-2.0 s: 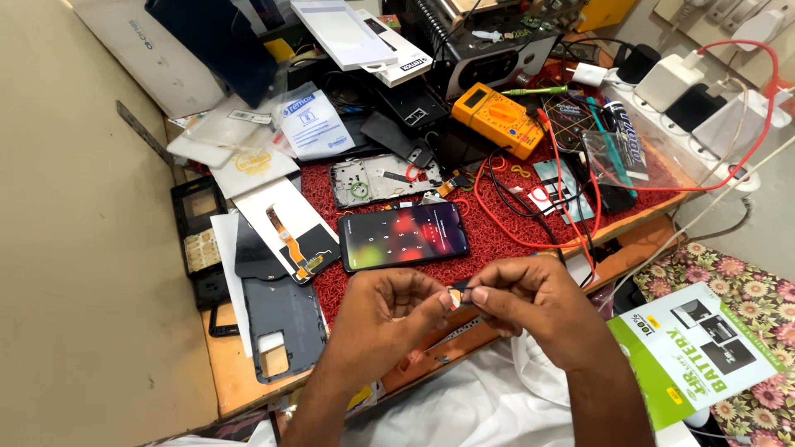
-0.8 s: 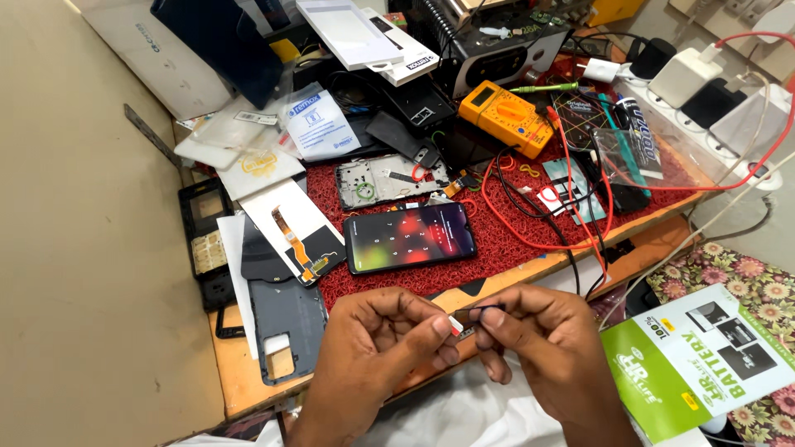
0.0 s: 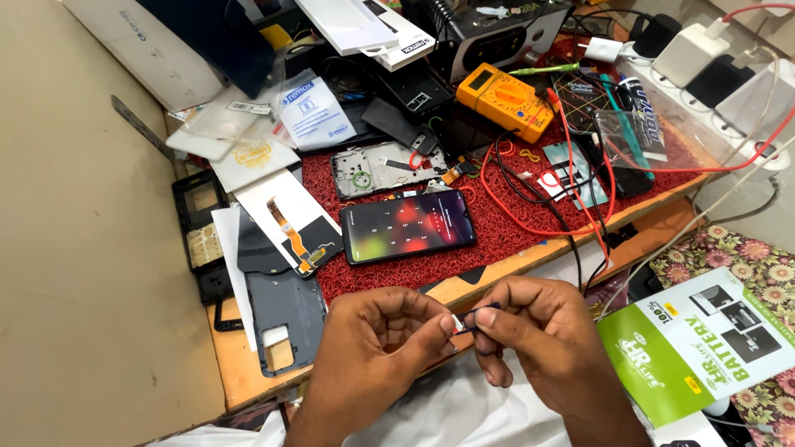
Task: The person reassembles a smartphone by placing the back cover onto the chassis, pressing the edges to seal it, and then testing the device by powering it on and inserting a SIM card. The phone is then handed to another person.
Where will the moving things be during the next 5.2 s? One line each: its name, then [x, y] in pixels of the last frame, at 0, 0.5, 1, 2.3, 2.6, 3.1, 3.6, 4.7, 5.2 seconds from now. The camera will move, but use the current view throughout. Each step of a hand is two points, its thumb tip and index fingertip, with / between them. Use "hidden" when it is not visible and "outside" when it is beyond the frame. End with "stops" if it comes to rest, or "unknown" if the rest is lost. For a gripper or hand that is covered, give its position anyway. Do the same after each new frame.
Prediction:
dark blue smartphone: [407, 226] [407, 226] [407, 226] [407, 226] [407, 226] [407, 226] [416, 225] [422, 251] [420, 249]
dark SIM tray: [473, 319] [456, 306] [447, 298] [458, 305] [457, 314] [477, 311] [514, 283] [486, 237] [478, 238]
red and white SIM card: [456, 323] [448, 298] [438, 285] [452, 302] [454, 313] hidden hidden hidden hidden
left hand: [447, 322]/[450, 323] [437, 300]/[442, 297] [425, 289]/[429, 286] [444, 312]/[447, 306] [447, 322]/[444, 313] [470, 324]/[465, 310] [432, 257]/[413, 184] [473, 256]/[462, 244] [472, 249]/[459, 244]
right hand: [489, 314]/[482, 325] [468, 314]/[463, 300] [453, 319]/[449, 313] [464, 315]/[464, 303] [467, 324]/[465, 312] [485, 317]/[487, 307] [518, 285]/[520, 277] [499, 243]/[490, 223] [509, 251]/[482, 227]

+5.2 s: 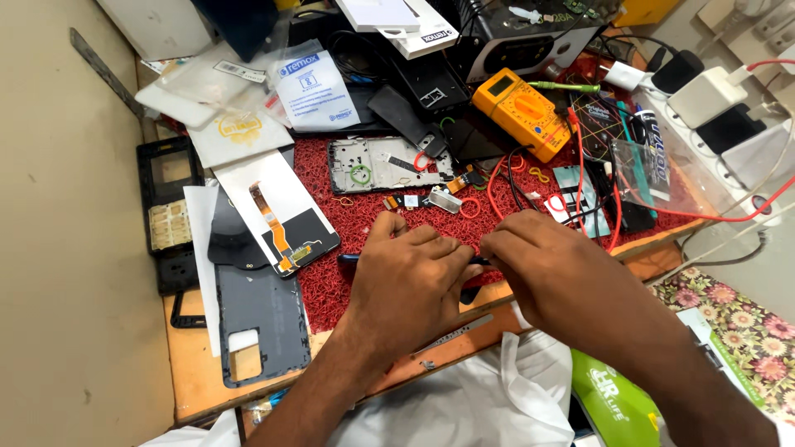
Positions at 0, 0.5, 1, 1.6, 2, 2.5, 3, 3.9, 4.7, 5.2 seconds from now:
dark blue smartphone: [420, 264] [417, 262] [419, 261] [426, 254] [429, 258] [429, 257] [431, 259] [427, 263] [444, 255] [445, 250]
dark SIM tray: [482, 260] [479, 258] [484, 256] [491, 240] [498, 253] [492, 255] hidden hidden hidden hidden
left hand: [475, 270]/[462, 263] [477, 271]/[456, 271] [477, 268]/[457, 269] [482, 275]/[466, 259] [493, 272]/[471, 272] [489, 271]/[471, 266] [486, 274]/[470, 263] [493, 292]/[467, 277] [451, 267]/[446, 251] [450, 264]/[448, 250]
right hand: [514, 278]/[488, 248] [493, 268]/[489, 239] [502, 261]/[503, 246] [514, 245]/[509, 227] [513, 255]/[510, 239] [510, 271]/[502, 250] [506, 270]/[505, 249] [495, 281]/[497, 260] [481, 268]/[482, 248] [481, 266]/[480, 244]

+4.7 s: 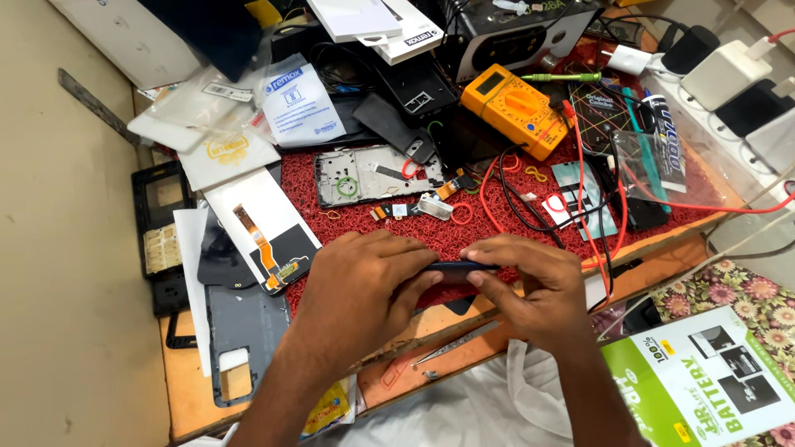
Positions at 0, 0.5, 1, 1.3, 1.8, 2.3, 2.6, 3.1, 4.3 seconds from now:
dark blue smartphone: [429, 267] [429, 264] [418, 289] [410, 285] [404, 284] [413, 275] [414, 269] [426, 232] [395, 318]
left hand: [436, 280]/[431, 262] [435, 276]/[433, 261] [432, 312]/[443, 274] [439, 304]/[445, 285] [436, 303]/[434, 303] [445, 286]/[438, 271] [451, 277]/[444, 257] [409, 218]/[412, 219] [316, 284]/[369, 238]
right hand: [474, 277]/[473, 256] [471, 275]/[468, 253] [463, 304]/[471, 274] [459, 312]/[476, 281] [451, 313]/[466, 283] [452, 292]/[464, 267] [454, 289]/[461, 265] [490, 262]/[477, 220] [412, 393]/[413, 300]

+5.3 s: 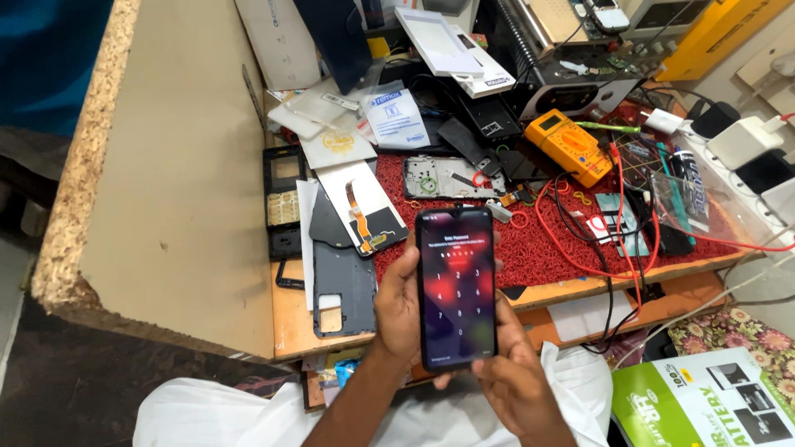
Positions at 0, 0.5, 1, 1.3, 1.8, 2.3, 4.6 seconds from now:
dark blue smartphone: [457, 288] [449, 289] [453, 305] [447, 308] [449, 303] [453, 303] [398, 236]
left hand: [411, 250]/[452, 223] [401, 252]/[439, 229] [408, 269]/[421, 218] [400, 271]/[418, 212] [394, 260]/[431, 210] [392, 257]/[436, 213] [331, 205]/[378, 187]
right hand: [477, 357]/[464, 289] [483, 354]/[457, 301] [497, 363]/[456, 316] [499, 371]/[452, 315] [467, 390]/[461, 298] [469, 352]/[456, 308] [593, 326]/[595, 304]

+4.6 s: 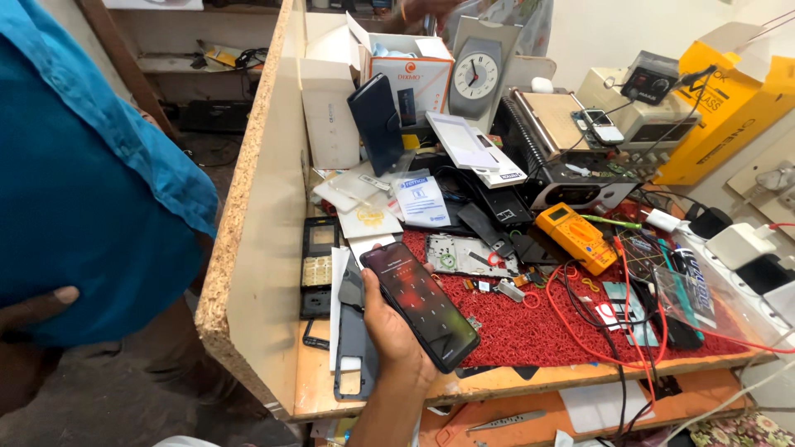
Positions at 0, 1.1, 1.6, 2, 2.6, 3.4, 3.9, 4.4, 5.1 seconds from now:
dark blue smartphone: [420, 305] [479, 131] [477, 138] [489, 137] hidden hidden hidden hidden hidden
phone with line-patterned screen film: [640, 255] [640, 255] [640, 255] [640, 255] [643, 263] [663, 255] [632, 220] [502, 269] [486, 258]
left hand: [363, 272]/[405, 259] [406, 73]/[458, 56] [407, 66]/[448, 55] [425, 56]/[451, 36] [476, 238]/[505, 246] [491, 327]/[516, 344] [512, 313]/[531, 321] [485, 283]/[493, 273] [471, 271]/[479, 264]
right hand: [606, 412]/[607, 390] [530, 328]/[527, 325] [530, 328]/[529, 327] [531, 327]/[530, 326] [647, 234]/[658, 232] [620, 238]/[633, 247] [638, 286]/[682, 208] [526, 337]/[563, 273] [555, 282]/[547, 270]

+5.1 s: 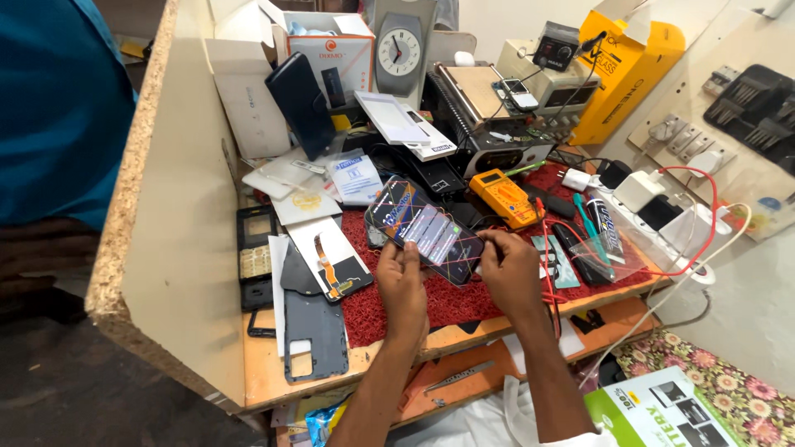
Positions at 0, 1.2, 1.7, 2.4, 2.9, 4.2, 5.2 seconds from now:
phone with line-patterned screen film: [425, 228] [446, 228] [492, 217] [461, 218] [464, 226] [566, 220] [566, 220]
left hand: [410, 242]/[417, 234] [437, 238]/[442, 229] [464, 279]/[459, 254] [432, 242]/[444, 219] [442, 252]/[452, 231] [381, 21]/[380, 27] outside
right hand: [488, 242]/[480, 232] [445, 276]/[467, 204] [487, 241]/[478, 219] [435, 255]/[500, 203] [440, 264]/[498, 213] [445, 267]/[454, 251] [445, 269]/[451, 260]

